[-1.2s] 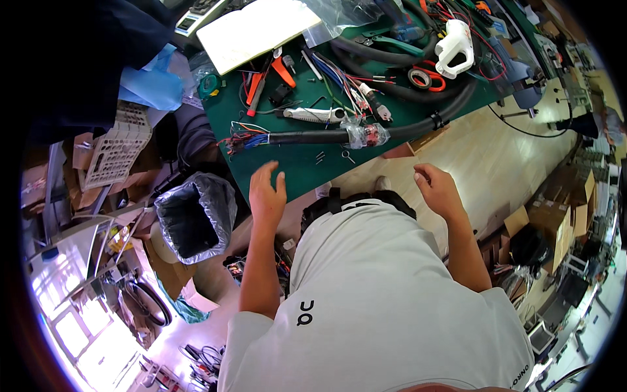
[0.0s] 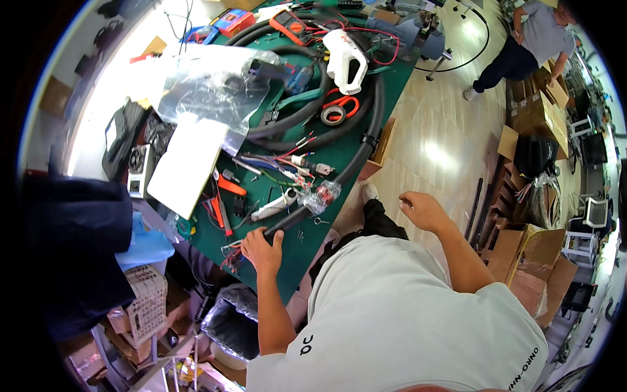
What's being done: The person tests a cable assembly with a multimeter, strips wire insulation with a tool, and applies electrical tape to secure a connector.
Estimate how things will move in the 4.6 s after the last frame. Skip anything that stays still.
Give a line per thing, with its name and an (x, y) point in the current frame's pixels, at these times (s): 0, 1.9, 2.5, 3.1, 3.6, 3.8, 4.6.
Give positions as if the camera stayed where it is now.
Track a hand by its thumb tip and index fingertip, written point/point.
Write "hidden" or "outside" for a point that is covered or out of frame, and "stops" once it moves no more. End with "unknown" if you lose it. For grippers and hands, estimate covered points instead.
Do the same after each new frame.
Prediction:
left hand: (281, 233)/(264, 230) (308, 243)/(295, 237) (320, 227)/(308, 222) (341, 204)/(332, 185) (311, 241)/(298, 236) (306, 238)/(301, 237) (299, 245)/(295, 245)
right hand: (402, 206)/(403, 200) (345, 196)/(339, 177) (353, 187)/(349, 174) (354, 182)/(341, 169) (347, 201)/(341, 193) (335, 227)/(339, 219) (297, 234)/(300, 228)

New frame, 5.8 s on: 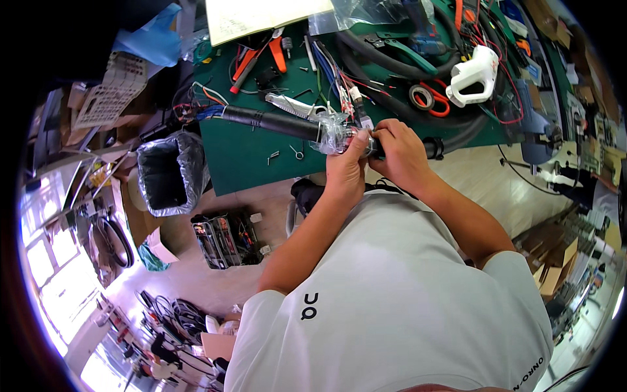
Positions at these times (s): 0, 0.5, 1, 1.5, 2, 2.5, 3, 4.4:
thick black cable with exposed colored wires: (302, 128) (305, 100) (311, 90) (313, 65) (308, 59) (305, 71) (295, 76) (265, 66)
red connector ring wrapped in clear plastic: (338, 135) (346, 115) (354, 110) (360, 89) (355, 89) (349, 95) (331, 97) (294, 79)
left hand: (365, 134)/(357, 129) (379, 114)/(365, 99) (394, 113)/(373, 93) (402, 90)/(378, 72) (400, 86)/(371, 68) (395, 92)/(363, 72) (383, 96)/(348, 75) (362, 88)/(316, 40)
right hand: (374, 156)/(377, 137) (376, 147)/(387, 140) (393, 149)/(396, 141) (394, 137)/(395, 114) (385, 134)/(393, 114) (395, 146)/(403, 133) (396, 151)/(402, 140) (331, 123)/(336, 104)

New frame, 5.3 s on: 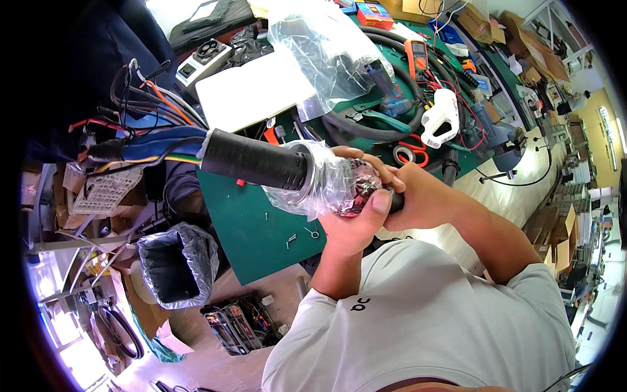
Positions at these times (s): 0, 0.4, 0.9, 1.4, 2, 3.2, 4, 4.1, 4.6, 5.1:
thick black cable with exposed colored wires: (279, 168) (266, 176) (267, 175) (259, 171) (338, 217) (330, 211) (296, 199) (295, 200) (296, 214) (313, 220)
red connector ring wrapped in clear plastic: (338, 182) (319, 193) (316, 189) (300, 187) (274, 210) (253, 197) (224, 188) (223, 188) (244, 208) (245, 209)
left hand: (389, 193)/(351, 139) (367, 187)/(325, 157) (356, 236)/(335, 152) (336, 182)/(324, 160) (309, 195)/(294, 185) (274, 193)/(276, 170) (244, 172)/(251, 175) (244, 173)/(251, 176) (247, 217)/(260, 225) (240, 222)/(247, 224)
right hand: (381, 223)/(375, 203) (362, 227)/(355, 204) (359, 221)/(343, 194) (356, 219)/(353, 203) (344, 228)/(348, 217) (360, 237)/(366, 228) (328, 217)/(332, 211) (326, 218)/(331, 212) (318, 226)/(324, 214) (402, 241)/(406, 233)

